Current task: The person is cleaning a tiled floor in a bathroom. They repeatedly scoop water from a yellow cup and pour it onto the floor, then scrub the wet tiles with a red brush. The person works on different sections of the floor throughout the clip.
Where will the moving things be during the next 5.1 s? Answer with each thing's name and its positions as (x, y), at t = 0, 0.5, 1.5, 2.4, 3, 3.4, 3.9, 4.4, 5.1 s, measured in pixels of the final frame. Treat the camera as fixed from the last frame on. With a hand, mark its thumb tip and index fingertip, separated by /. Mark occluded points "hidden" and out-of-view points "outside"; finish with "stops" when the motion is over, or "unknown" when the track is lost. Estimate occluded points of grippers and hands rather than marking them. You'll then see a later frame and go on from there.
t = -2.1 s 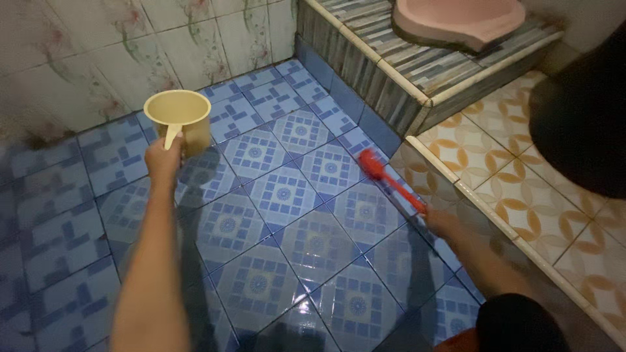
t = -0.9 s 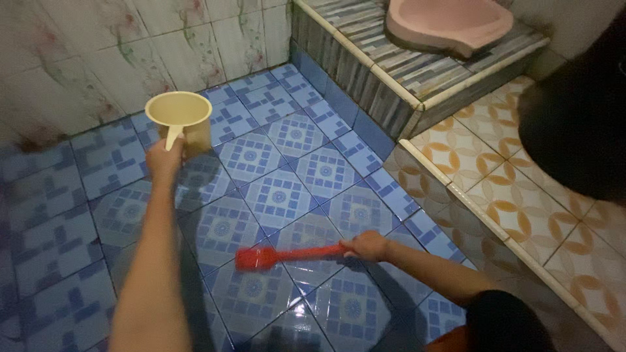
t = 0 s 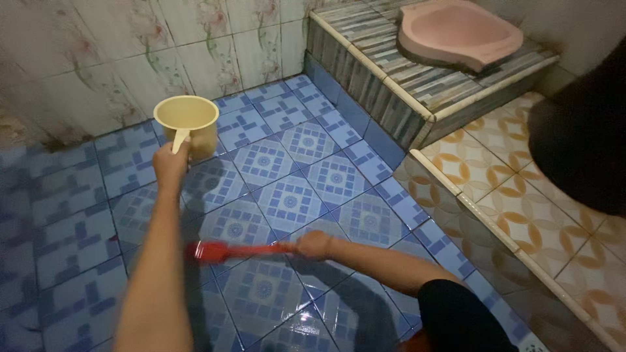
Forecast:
yellow plastic cup with handle: (188, 125) (176, 127) (172, 125) (176, 125) (174, 121) (145, 127) (123, 140) (111, 139) (75, 147)
red long-handled scrub brush: (238, 251) (328, 166) (348, 168) (332, 169) (254, 210) (271, 170) (133, 228) (277, 150) (194, 224)
left hand: (188, 138)/(188, 154) (176, 141)/(176, 155) (173, 139)/(174, 153) (177, 140)/(175, 155) (174, 138)/(175, 152) (151, 142)/(157, 155) (138, 152)/(146, 163) (125, 153)/(132, 163) (71, 157)/(90, 175)
right hand: (299, 249)/(283, 241) (333, 197)/(334, 182) (350, 193)/(356, 188) (344, 195)/(346, 188) (304, 239)/(294, 216) (291, 196)/(294, 191) (190, 233)/(209, 238) (280, 181)/(286, 176) (218, 235)/(219, 234)

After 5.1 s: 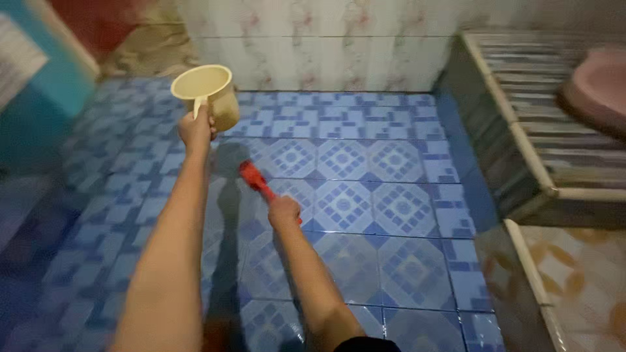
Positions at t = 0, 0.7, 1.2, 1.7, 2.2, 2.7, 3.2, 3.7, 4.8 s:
yellow plastic cup with handle: (207, 95) (72, 159) (26, 213) (54, 197) (11, 216) (32, 208) (2, 216) outside outside
red long-handled scrub brush: (263, 188) (232, 191) (299, 164) (138, 347) (256, 182) (180, 283) (239, 227) (236, 196) (180, 205)
left hand: (202, 101)/(208, 117) (56, 161)/(63, 181) (11, 224)/(16, 245) (39, 206)/(49, 223) (7, 223)/(20, 241) (22, 216)/(36, 231) outside/(8, 242) outside outside
right hand: (275, 206)/(278, 206) (239, 213)/(245, 212) (302, 194)/(307, 184) (217, 327)/(204, 309) (275, 207)/(280, 204) (256, 283)/(234, 269) (283, 255)/(282, 245) (274, 220)/(269, 207) (217, 237)/(214, 223)

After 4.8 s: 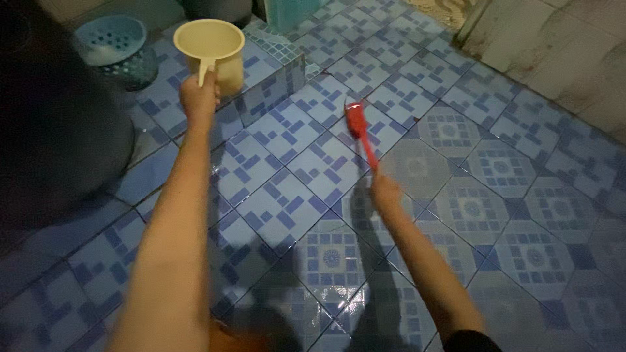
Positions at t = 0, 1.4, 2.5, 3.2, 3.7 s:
yellow plastic cup with handle: (211, 53) (196, 48) (221, 49) (228, 54) (226, 56)
red long-handled scrub brush: (363, 137) (281, 245) (447, 174) (276, 199) (457, 184)
left hand: (211, 66)/(214, 84) (207, 77)/(205, 79) (225, 76)/(226, 83) (229, 81)/(233, 88) (228, 83)/(231, 89)
right hand: (373, 183)/(376, 170) (342, 279)/(344, 278) (455, 215)/(461, 216) (326, 243)/(329, 236) (453, 224)/(457, 228)

